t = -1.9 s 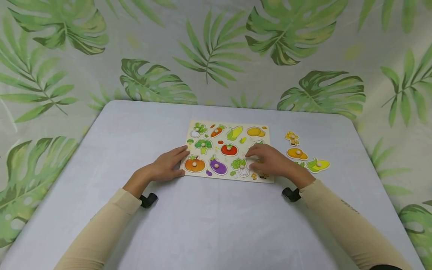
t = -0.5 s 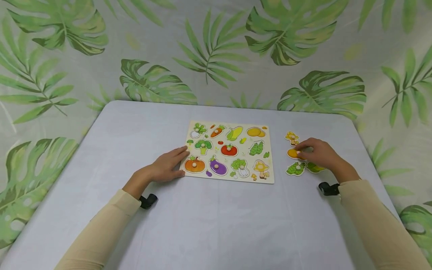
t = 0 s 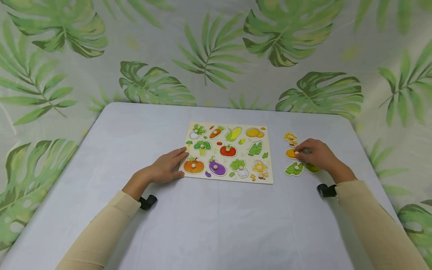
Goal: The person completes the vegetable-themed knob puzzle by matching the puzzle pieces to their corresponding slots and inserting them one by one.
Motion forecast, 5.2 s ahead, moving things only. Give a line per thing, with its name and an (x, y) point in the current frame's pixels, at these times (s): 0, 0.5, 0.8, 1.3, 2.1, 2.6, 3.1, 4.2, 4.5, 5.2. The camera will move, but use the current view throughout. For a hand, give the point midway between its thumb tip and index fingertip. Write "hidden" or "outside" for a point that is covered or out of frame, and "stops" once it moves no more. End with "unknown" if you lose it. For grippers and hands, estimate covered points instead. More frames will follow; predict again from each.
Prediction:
orange-brown potato puzzle piece: (296, 154) (296, 154) (296, 152) (295, 145) (277, 139) (264, 137) (256, 134) stops
right hand: (297, 154) (297, 153) (298, 151) (297, 143) (279, 137) (266, 136) (260, 133) (257, 132) (257, 132) (263, 131)

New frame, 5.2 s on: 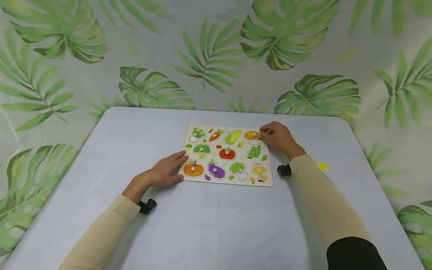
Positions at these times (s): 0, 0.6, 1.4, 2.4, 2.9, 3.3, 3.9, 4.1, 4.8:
green pea pod puzzle piece: (293, 171) (293, 171) (293, 171) (294, 171) (293, 171) (291, 169) (283, 160) (277, 158) (264, 152)
right hand: (262, 133) (278, 138) (308, 166) (295, 171) (295, 170) (294, 168) (285, 159) (281, 157) (268, 150)

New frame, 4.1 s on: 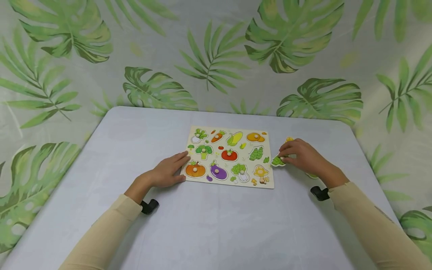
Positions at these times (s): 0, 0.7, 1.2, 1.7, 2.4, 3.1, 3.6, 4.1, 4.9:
green pea pod puzzle piece: (279, 160) (266, 154) (257, 154) stops
right hand: (283, 159) (270, 152) (260, 152) (258, 154) (258, 153) (263, 149) (280, 139) (291, 139) (292, 143)

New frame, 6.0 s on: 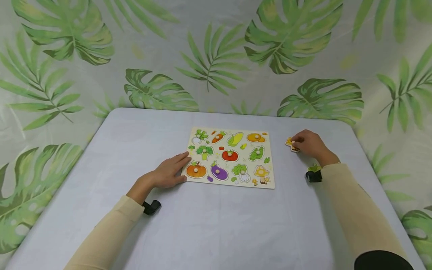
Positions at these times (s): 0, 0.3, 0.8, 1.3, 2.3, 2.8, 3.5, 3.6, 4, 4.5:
yellow mushroom puzzle piece: (293, 144) (292, 142) (287, 142) (278, 158) (262, 175) stops
right hand: (295, 142) (293, 141) (287, 140) (278, 158) (263, 174) (262, 174) (262, 174) (262, 174) (271, 173) (306, 166)

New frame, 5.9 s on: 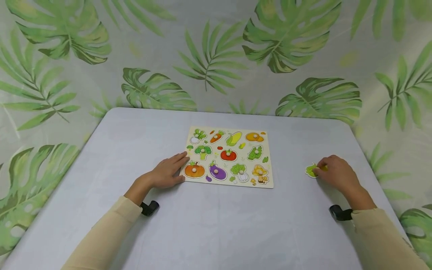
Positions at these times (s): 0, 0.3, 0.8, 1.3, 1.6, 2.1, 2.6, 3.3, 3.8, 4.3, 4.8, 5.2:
yellow-green corn puzzle piece: (317, 170) (317, 170) (313, 167) (310, 162) (302, 156) (282, 149) (256, 145) (241, 141) (235, 139) stops
right hand: (318, 169) (318, 169) (314, 166) (311, 159) (303, 155) (284, 148) (258, 145) (242, 141) (237, 137) stops

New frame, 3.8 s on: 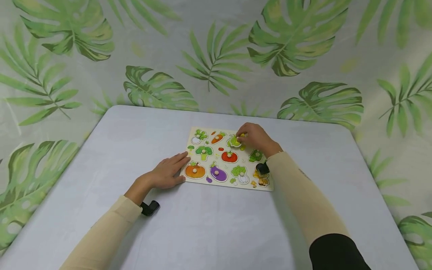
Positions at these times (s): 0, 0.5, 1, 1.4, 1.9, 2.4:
right hand: (239, 139) (237, 139) (236, 140) (236, 139) (267, 152) (277, 167)

